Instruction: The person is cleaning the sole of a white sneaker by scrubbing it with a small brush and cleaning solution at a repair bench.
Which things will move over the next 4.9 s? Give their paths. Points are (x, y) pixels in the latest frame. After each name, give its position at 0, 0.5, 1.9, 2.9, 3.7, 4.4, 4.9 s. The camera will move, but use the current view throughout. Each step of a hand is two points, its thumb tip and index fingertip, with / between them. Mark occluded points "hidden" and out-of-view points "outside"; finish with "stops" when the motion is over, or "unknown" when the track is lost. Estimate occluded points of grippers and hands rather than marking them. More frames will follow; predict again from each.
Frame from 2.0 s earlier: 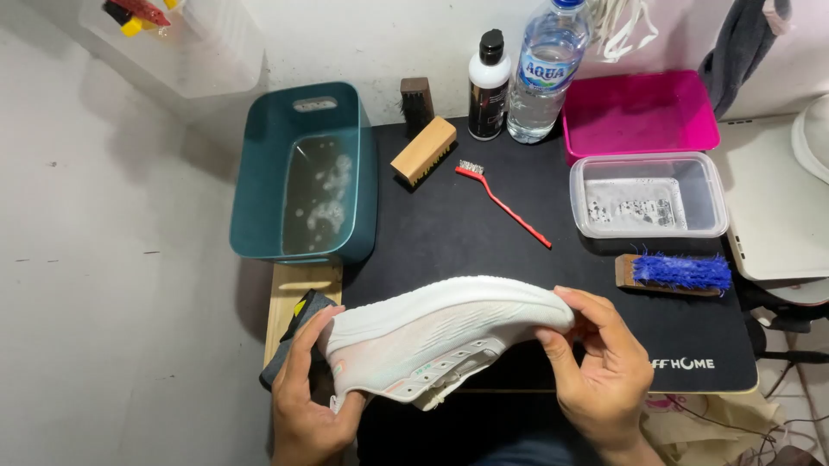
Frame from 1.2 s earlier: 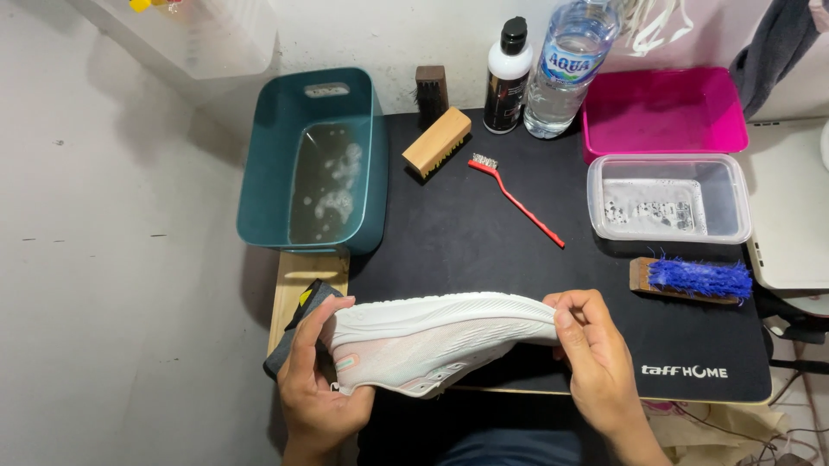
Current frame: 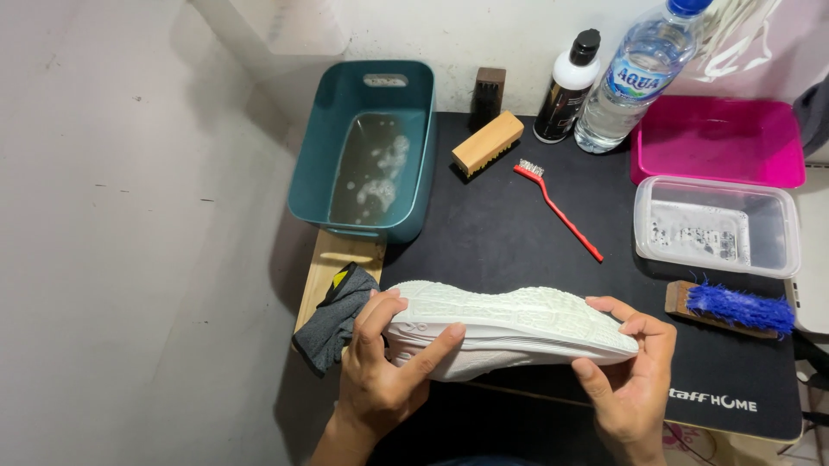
white sneaker with pale pink accents: (505, 331) (505, 333) (427, 322) (466, 335) (479, 323) (547, 358) (589, 364)
small red-handled brush: (560, 212) (560, 212) (555, 208) (750, 233) (718, 234) (785, 254) (806, 251)
left hand: (421, 345)/(456, 326) (395, 363)/(417, 319) (361, 380)/(338, 318) (386, 344)/(387, 319) (396, 322)/(401, 302) (530, 390)/(554, 287) (595, 333)/(600, 309)
right hand: (581, 361)/(623, 334) (580, 370)/(628, 335) (556, 218)/(573, 208) (778, 247)/(774, 253) (770, 241)/(755, 245) (790, 247)/(810, 263) (817, 220)/outside

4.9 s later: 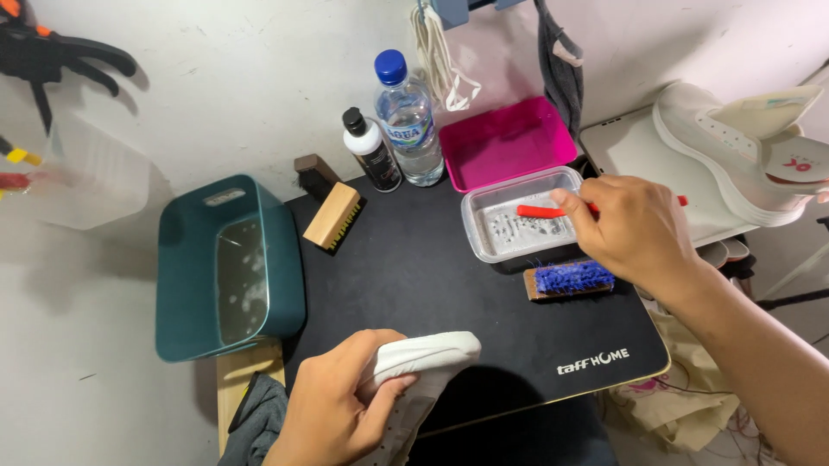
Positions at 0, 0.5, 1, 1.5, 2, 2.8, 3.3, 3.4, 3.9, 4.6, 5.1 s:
white sneaker with pale pink accents: (408, 404) (390, 413) (388, 424) (389, 413) (392, 406) (393, 413) (388, 414) (386, 415) (390, 410) (390, 408) (379, 409)
small red-handled brush: (595, 208) (548, 233) (466, 310) (467, 290) (467, 281) (458, 291) (458, 283) (452, 291) (450, 284) (445, 287) (447, 266)
left hand: (405, 373)/(407, 348) (356, 400)/(352, 357) (363, 414)/(358, 369) (361, 405)/(355, 363) (358, 401)/(357, 358) (354, 406)/(357, 361) (344, 408)/(350, 366) (344, 407)/(349, 366) (347, 407)/(351, 361) (348, 396)/(348, 352) (340, 405)/(339, 358)
right hand: (560, 194)/(605, 225) (519, 205)/(570, 246) (436, 278)/(486, 313) (436, 266)/(483, 299) (439, 255)/(481, 289) (431, 265)/(474, 296) (432, 263)/(469, 293) (425, 271)/(469, 298) (425, 268)/(466, 293) (420, 275)/(462, 301) (422, 258)/(462, 277)

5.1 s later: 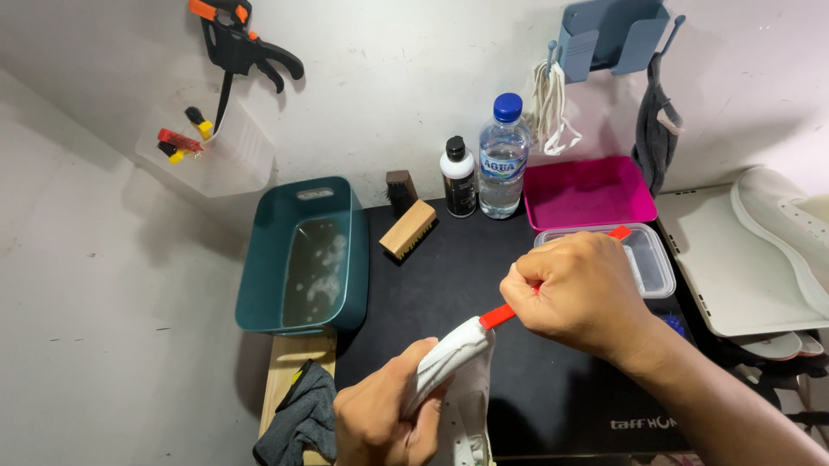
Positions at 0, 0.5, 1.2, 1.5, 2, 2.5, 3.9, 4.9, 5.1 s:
white sneaker with pale pink accents: (465, 401) (470, 406) (461, 413) (462, 411) (436, 403) (408, 407) (437, 351) (433, 347) (424, 346)
small red-handled brush: (547, 285) (529, 298) (534, 306) (540, 309) (557, 303) (545, 327) (639, 265) (639, 251) (639, 253)
left hand: (426, 391)/(435, 347) (429, 390)/(444, 352) (423, 389)/(438, 357) (426, 384)/(439, 356) (406, 376)/(404, 341) (419, 317)/(448, 332) (398, 387)/(392, 396) (388, 375)/(382, 398) (384, 370)/(379, 392)
right hand: (521, 274)/(562, 296) (511, 288)/(554, 302) (505, 292)/(553, 307) (511, 294)/(558, 313) (531, 283)/(575, 309) (515, 389)/(503, 301) (641, 265)/(611, 257) (606, 252)/(615, 260) (602, 246)/(634, 271)

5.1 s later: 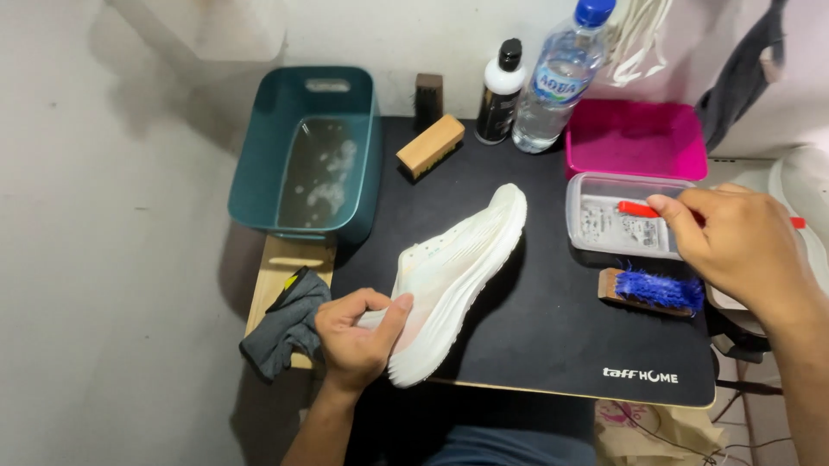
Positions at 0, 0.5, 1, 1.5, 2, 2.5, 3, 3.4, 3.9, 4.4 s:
white sneaker with pale pink accents: (451, 278) (435, 322) (472, 317) (474, 286) (479, 283) (490, 292) (492, 290) (489, 308) (490, 305) (481, 285)
small red-handled brush: (700, 216) (660, 266) (614, 315) (569, 296) (566, 298) (583, 290) (575, 297) (582, 302) (576, 318) (563, 301)
left hand: (404, 297)/(395, 318) (421, 314)/(405, 302) (479, 252)/(450, 264) (468, 247)/(434, 262) (467, 247)/(435, 261) (469, 254)/(443, 271) (468, 263)/(439, 280) (463, 275)/(443, 287) (457, 278)/(436, 294) (444, 263)/(417, 282)
right hand: (661, 202)/(685, 235) (627, 235)/(673, 290) (578, 274)/(626, 345) (544, 259)/(585, 309) (540, 256)/(583, 311) (559, 253)/(596, 310) (554, 260)/(588, 314) (559, 268)/(583, 327) (550, 283)/(579, 343) (539, 263)/(577, 320)

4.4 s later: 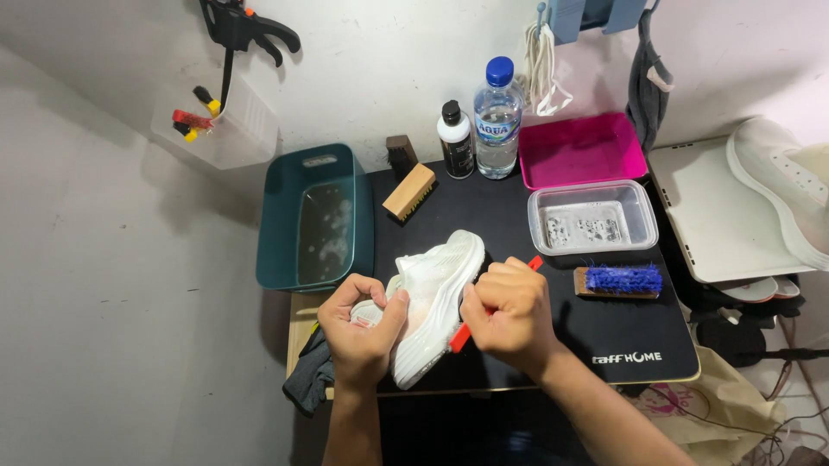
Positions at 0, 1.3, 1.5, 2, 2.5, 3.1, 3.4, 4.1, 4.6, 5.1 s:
small red-handled brush: (494, 306) (486, 301) (491, 293) (496, 294) (487, 316) (522, 286) (549, 294) (570, 278) (543, 281) (540, 255)
left hand: (402, 293)/(384, 310) (402, 289)/(382, 307) (402, 291)/(382, 308) (402, 291)/(381, 309) (405, 287)/(384, 305) (458, 260)/(437, 247) (482, 237)/(461, 247) (472, 257)/(457, 256) stops
right hand: (473, 280)/(504, 318) (462, 276)/(496, 310) (467, 276)/(499, 311) (478, 276)/(505, 307) (466, 283)/(502, 316) (501, 262)/(524, 309) (521, 260)/(550, 306) (552, 247)/(579, 300) (517, 249)/(555, 293) (505, 238)/(541, 281)

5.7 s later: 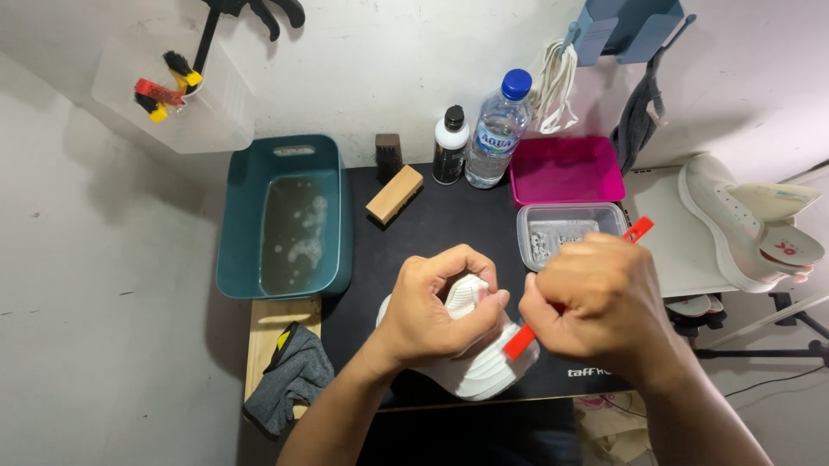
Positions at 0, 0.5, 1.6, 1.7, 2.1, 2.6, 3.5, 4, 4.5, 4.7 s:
white sneaker with pale pink accents: (477, 352) (485, 353) (491, 341) (496, 345) (498, 343) (495, 340) (487, 349) (485, 361) (466, 370) (440, 370)
small red-handled brush: (573, 294) (608, 300) (619, 329) (622, 343) (621, 349) (660, 327) (592, 322) (585, 303) (553, 340) (571, 295)
left hand: (500, 295)/(486, 295) (509, 291)/(495, 294) (513, 278)/(498, 282) (519, 278)/(504, 281) (522, 270)/(507, 276) (512, 267)/(497, 274) (491, 297)/(478, 299) (474, 315)/(456, 325) (450, 337)/(429, 351) (419, 349)/(400, 362)
right hand: (532, 271)/(577, 315) (567, 279)/(607, 329) (569, 295)/(606, 357) (556, 317)/(596, 372) (553, 326)/(593, 376) (593, 295)/(625, 355) (556, 289)/(604, 340) (551, 281)/(597, 323) (520, 306)/(568, 346) (554, 271)/(590, 307)

